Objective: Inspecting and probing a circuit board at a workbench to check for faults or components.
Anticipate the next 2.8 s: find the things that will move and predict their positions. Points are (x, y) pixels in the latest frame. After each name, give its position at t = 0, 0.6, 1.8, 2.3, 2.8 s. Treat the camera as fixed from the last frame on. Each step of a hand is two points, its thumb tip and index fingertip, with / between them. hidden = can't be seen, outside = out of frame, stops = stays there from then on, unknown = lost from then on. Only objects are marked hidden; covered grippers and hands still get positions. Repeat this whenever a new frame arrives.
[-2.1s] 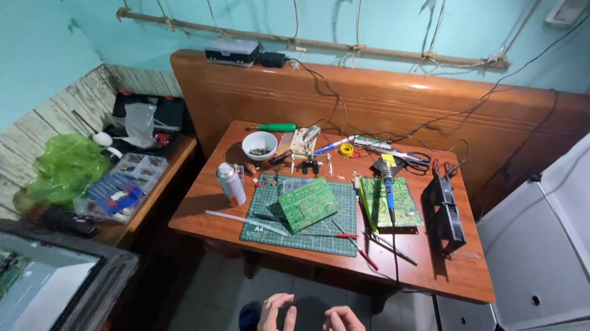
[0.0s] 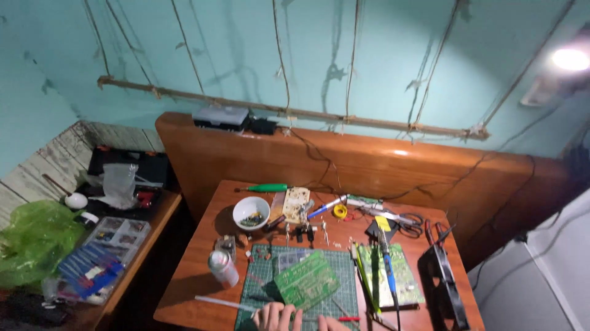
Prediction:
left hand: (299, 311)/(294, 317) (300, 326)/(288, 329) (305, 330)/(292, 321) (318, 304)/(308, 289) (302, 326)/(294, 316)
right hand: (315, 315)/outside (322, 328)/outside (322, 328)/outside unknown

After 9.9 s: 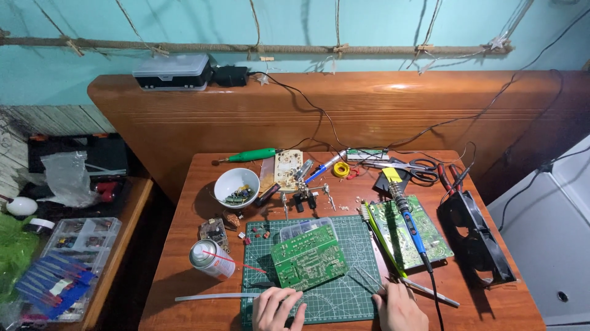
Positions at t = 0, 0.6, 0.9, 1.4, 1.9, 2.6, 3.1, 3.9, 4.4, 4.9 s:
red-handled needle file: (369, 288) (374, 286) (343, 302) (339, 304) (330, 297) (349, 242) (338, 235) (343, 241) stops
red-handled needle file: (375, 283) (378, 287) (347, 304) (344, 302) (335, 296) (356, 240) (347, 233) (351, 240) stops
left hand: (305, 302)/(302, 293) (317, 308)/(315, 299) (343, 301)/(343, 303) (339, 292)/(344, 299) (335, 284)/(344, 294) (224, 284)/(199, 283) (223, 264)/(187, 253) (228, 266)/(201, 261) (260, 271)/(256, 240) (260, 270)/(262, 247)
right hand: (373, 298)/(384, 290) (380, 294)/(383, 297) (342, 302)/(335, 298) (332, 302)/outside (340, 319)/(339, 292) (371, 267)/(370, 237) (358, 268)/(355, 245) (348, 269)/(348, 259) stops

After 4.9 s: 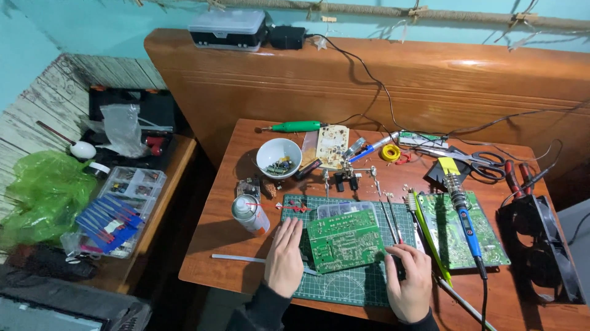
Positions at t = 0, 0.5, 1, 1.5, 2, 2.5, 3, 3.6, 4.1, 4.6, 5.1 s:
translucent glue stick: (261, 261) (261, 261) (261, 261) (261, 261) (261, 261) (261, 261) (261, 261) (261, 261) (261, 261) (267, 260) (273, 268)
left hand: (294, 243)/(299, 221) (318, 260)/(316, 239) (327, 262)/(324, 240) (327, 258)/(318, 229) (326, 256)/(321, 232) (327, 256)/(320, 232) (328, 263)/(316, 233) (310, 269)/(309, 264) (331, 266)/(330, 253) (311, 269)/(309, 264) (320, 275)/(317, 272)
right hand: (388, 257)/(387, 249) (378, 259)/(381, 245) (380, 259)/(386, 246) (389, 258)/(393, 245) (440, 248)/(447, 237) (466, 231)/(481, 220) (445, 235)/(434, 245) (364, 274)/(364, 269) (388, 274)/(385, 266) (431, 289)/(433, 275) (439, 296)/(437, 278)

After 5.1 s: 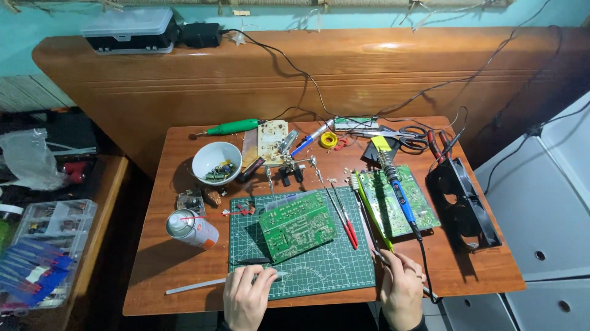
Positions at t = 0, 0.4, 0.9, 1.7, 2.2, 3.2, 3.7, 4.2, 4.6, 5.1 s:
translucent glue stick: (219, 281) (229, 281) (244, 281) (246, 278) (247, 278) (247, 278) (245, 278) (254, 276) (254, 276) (234, 282)
silver craft knife: (427, 292) (432, 290) (338, 300) (337, 261) (337, 261) (337, 261) (337, 261) (337, 261) (337, 261) (339, 282)
small brass piece: hidden hidden hidden hidden hidden hidden (312, 270) (285, 255) (267, 245) (246, 234)
left hand: (276, 275)/(272, 272) (284, 273)/(280, 271) (299, 270)/(296, 266) (303, 271)/(300, 268) (304, 273)/(302, 269) (308, 277)/(306, 270) (310, 275)/(306, 274) (252, 248)/(253, 244) (247, 234)/(251, 228) (284, 279)/(282, 277)
right hand: (388, 267)/(383, 251) (385, 266)/(382, 253) (334, 291)/(330, 289) (363, 257)/(366, 241) (377, 264)/(372, 251) (366, 260)/(360, 253) (313, 273)/(312, 260) (318, 275)/(315, 263) (333, 265)/(343, 248) (350, 267)/(340, 254)

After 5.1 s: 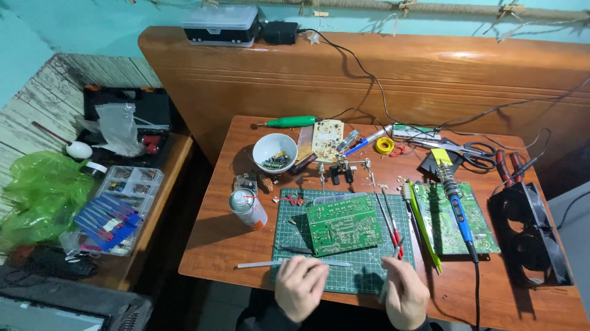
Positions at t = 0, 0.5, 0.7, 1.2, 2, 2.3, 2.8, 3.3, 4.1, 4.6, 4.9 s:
translucent glue stick: (278, 263) (290, 264) (289, 285) (285, 284) (284, 285) (284, 286) (288, 288) stops
silver craft knife: (388, 280) (393, 315) (381, 307) (367, 300) (355, 263) (364, 270) (372, 294) (367, 301) (367, 294) stops
left hand: (327, 270)/(324, 267) (338, 263)/(341, 258) (342, 267)/(345, 260) (343, 268)/(341, 265) unknown
right hand: (393, 273)/(385, 258) (381, 287)/(372, 284) (367, 287)/(365, 290) (352, 283)/(357, 285) (356, 283)/(355, 282) (357, 272)/(359, 278) (353, 281)/(357, 285) (351, 283)/(358, 290) stops

